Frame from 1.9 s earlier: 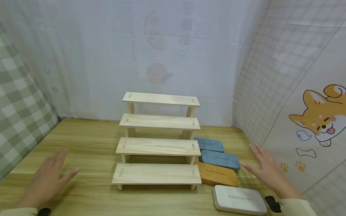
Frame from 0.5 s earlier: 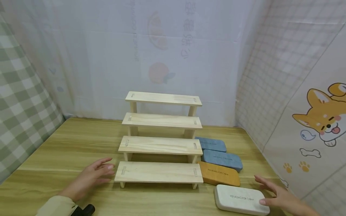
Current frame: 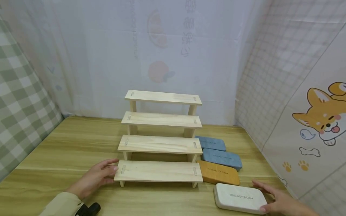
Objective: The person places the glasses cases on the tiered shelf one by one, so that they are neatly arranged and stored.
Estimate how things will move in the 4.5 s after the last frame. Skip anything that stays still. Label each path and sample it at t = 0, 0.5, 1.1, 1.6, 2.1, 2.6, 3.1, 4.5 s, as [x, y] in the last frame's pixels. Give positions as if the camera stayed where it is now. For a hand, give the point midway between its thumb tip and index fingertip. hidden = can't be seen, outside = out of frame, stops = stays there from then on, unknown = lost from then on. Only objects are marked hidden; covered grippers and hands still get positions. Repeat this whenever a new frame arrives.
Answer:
white glasses case: [241, 198] [241, 198] [241, 198] [243, 199] [240, 184] [238, 166] [226, 147] [194, 104]
right hand: [260, 194] [260, 198] [262, 200] [264, 201] unknown

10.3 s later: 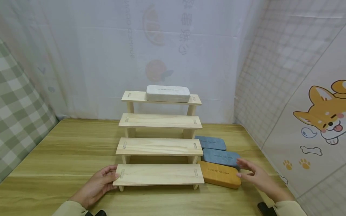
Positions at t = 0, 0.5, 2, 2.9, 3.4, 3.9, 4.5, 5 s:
orange glasses case: [220, 175] [220, 175] [219, 175] [224, 175] [231, 168] [235, 158] [230, 137] [217, 124]
right hand: [241, 166] [239, 172] [236, 179] [242, 177] [251, 173] [256, 163] [251, 142] [237, 128]

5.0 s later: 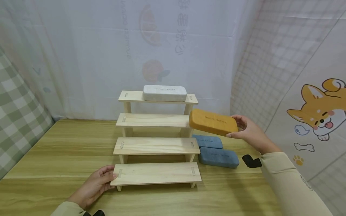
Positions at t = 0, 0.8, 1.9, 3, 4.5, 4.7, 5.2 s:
orange glasses case: [213, 122] [186, 116] [168, 116] [166, 116] stops
right hand: [233, 126] [205, 118] [186, 116] [182, 117] [210, 123] [215, 127] [226, 138]

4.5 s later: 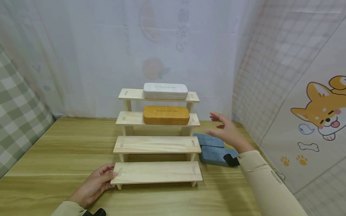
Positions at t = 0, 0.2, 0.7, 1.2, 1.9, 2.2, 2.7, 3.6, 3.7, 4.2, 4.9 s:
blue glasses case: [218, 156] [218, 156] [218, 156] [218, 156] [218, 156] [221, 156] [220, 156] [225, 155] [226, 154] [228, 150] [226, 144]
right hand: [211, 122] [216, 125] [228, 137] [235, 148] [236, 157] [236, 158] [236, 159] [243, 157] [244, 156] [247, 152] [244, 145]

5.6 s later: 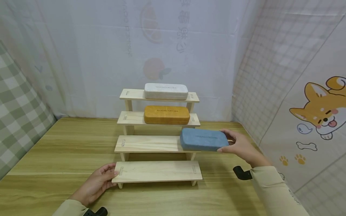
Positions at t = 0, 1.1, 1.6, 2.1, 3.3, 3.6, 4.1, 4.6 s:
blue glasses case: [204, 139] [178, 140] [173, 140] [168, 140] stops
right hand: [223, 140] [196, 139] [190, 139] [186, 139] [185, 139] [186, 138] [194, 138] [209, 136]

